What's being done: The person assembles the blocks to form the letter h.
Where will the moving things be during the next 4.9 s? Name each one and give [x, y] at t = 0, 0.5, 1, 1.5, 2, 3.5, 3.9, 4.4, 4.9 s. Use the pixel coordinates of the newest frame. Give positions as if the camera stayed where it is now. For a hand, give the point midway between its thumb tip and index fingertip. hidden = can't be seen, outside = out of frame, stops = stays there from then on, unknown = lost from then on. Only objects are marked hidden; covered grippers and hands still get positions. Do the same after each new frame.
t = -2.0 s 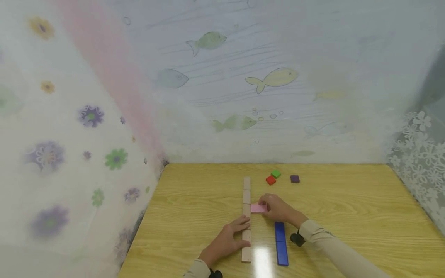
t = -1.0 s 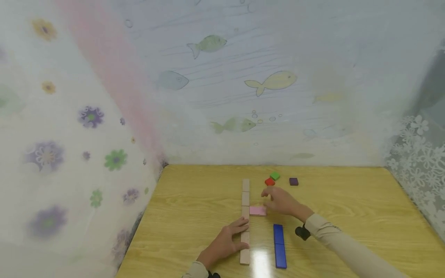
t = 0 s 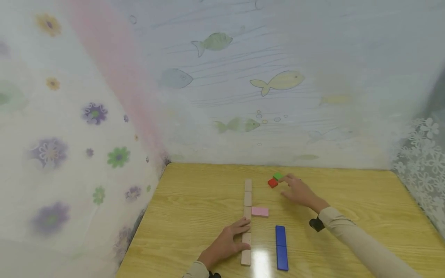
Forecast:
dark purple square block: [297, 183] [297, 183] [297, 182] [297, 183] [298, 185] [283, 196] [279, 203] [277, 207] [275, 211]
right hand: [277, 187] [288, 182] [291, 182] [293, 184] [294, 185] [279, 198] [276, 204] [273, 208] [271, 212]

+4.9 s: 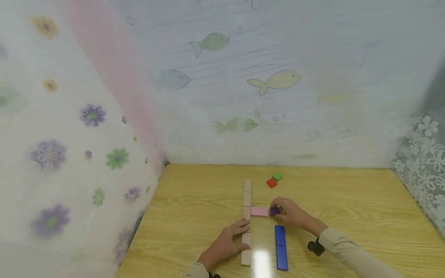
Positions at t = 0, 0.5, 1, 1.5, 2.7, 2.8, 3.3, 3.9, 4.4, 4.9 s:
right hand: [271, 212] [269, 214] [268, 214] [269, 206] [274, 187] [274, 186] [275, 183] [274, 179] [274, 180] [278, 179]

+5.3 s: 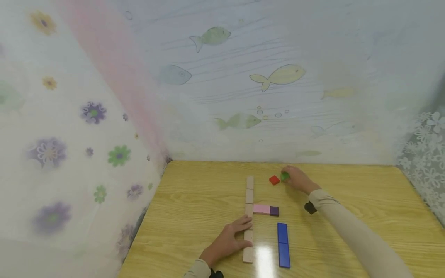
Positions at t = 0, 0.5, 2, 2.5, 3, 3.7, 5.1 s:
green square block: [284, 176] [287, 178] [287, 199] [285, 203] [284, 209] stops
right hand: [282, 177] [284, 177] [284, 199] [281, 204] [280, 210] [277, 212] [274, 204]

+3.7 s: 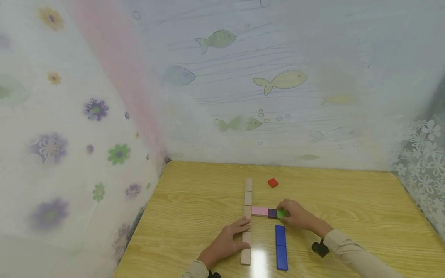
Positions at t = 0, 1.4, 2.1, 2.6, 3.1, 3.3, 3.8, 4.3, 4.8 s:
red square block: [273, 183] [273, 183] [273, 183] [273, 183] [273, 183] [272, 183] [277, 183] [278, 183] [284, 196]
right hand: [276, 214] [273, 206] [272, 190] [272, 182] [270, 182] [269, 183] [274, 184] [275, 184] [279, 197]

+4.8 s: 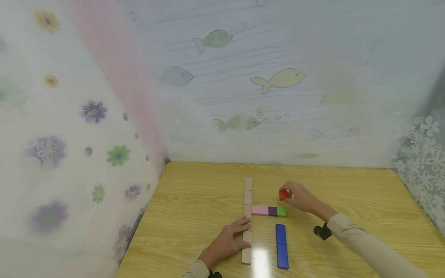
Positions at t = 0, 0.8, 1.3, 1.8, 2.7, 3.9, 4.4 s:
red square block: [284, 195] [283, 212] [283, 216] [281, 219] stops
right hand: [279, 196] [279, 214] [278, 217] [277, 220] [277, 221] [272, 235] [274, 243]

